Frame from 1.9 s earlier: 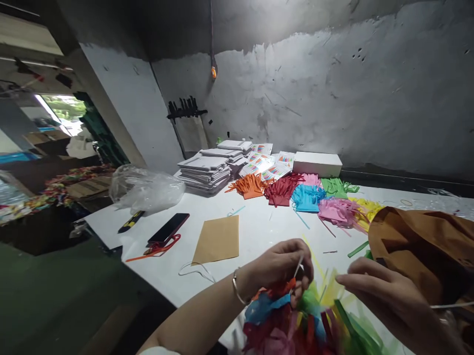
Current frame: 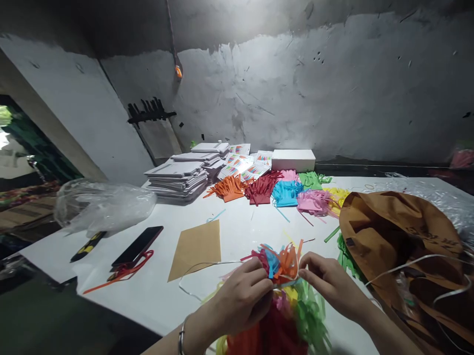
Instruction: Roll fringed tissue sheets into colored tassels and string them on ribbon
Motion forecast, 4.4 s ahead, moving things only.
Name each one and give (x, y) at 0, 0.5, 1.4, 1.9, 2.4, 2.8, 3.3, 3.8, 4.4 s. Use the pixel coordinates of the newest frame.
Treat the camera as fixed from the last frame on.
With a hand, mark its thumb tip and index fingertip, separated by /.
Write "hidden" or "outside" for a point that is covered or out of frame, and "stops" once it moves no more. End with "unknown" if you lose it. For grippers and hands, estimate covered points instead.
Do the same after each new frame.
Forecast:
multicolored tissue tassel bunch: (276, 306) (269, 302) (276, 309) (230, 293) (220, 284) (257, 306) (272, 302) (278, 302) (287, 299)
thin white ribbon: (285, 283) (276, 286) (308, 273) (313, 261) (356, 275) (376, 291) stops
left hand: (269, 289)/(274, 300) (261, 302)/(268, 310) (300, 299)/(299, 274) (231, 236)/(232, 248) (238, 234)/(240, 245) (274, 267)/(271, 268) (294, 308)/(282, 233) (284, 312)/(273, 232) (304, 307)/(301, 271)
right hand: (298, 269)/(304, 278) (284, 281)/(290, 294) (304, 235)/(309, 246) (343, 267)/(366, 278) (387, 233)/(385, 222) (282, 261)/(284, 280) (280, 277)/(286, 292) (273, 287)/(278, 284) (273, 271)/(280, 281)

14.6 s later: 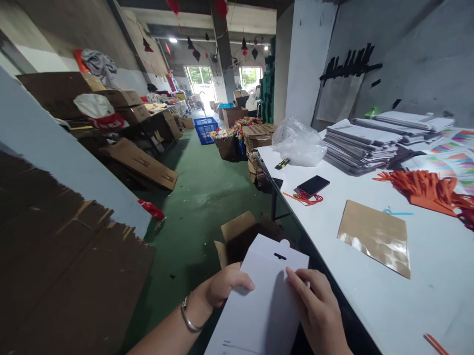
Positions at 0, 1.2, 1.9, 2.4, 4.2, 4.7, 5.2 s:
white printed packaging envelope: (261, 301) (278, 288) (293, 321) (289, 321) hidden hidden hidden
left hand: (252, 290)/(261, 285) (291, 293)/(269, 240) (283, 309)/(298, 298) (275, 307)/(294, 297) unknown
right hand: (298, 286)/(288, 269) (293, 317)/(284, 296) (327, 301)/(318, 285) (327, 310)/(315, 298) unknown

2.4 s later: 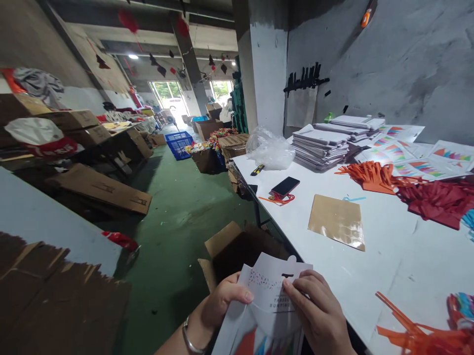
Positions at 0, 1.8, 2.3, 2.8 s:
white printed packaging envelope: (263, 311) hidden outside outside

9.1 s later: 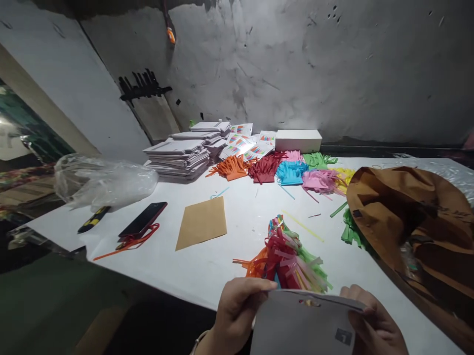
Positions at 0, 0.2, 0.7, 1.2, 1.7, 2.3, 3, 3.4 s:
white printed packaging envelope: (304, 327) (306, 315) (305, 324) (301, 326) (293, 336) (283, 335) stops
left hand: (261, 291)/(272, 285) (268, 289)/(276, 289) (270, 289)/(287, 278) (276, 291)/(288, 285) (285, 295)/(295, 269) (292, 284)/(298, 279) (297, 283)/(300, 285) (304, 291)/(302, 290)

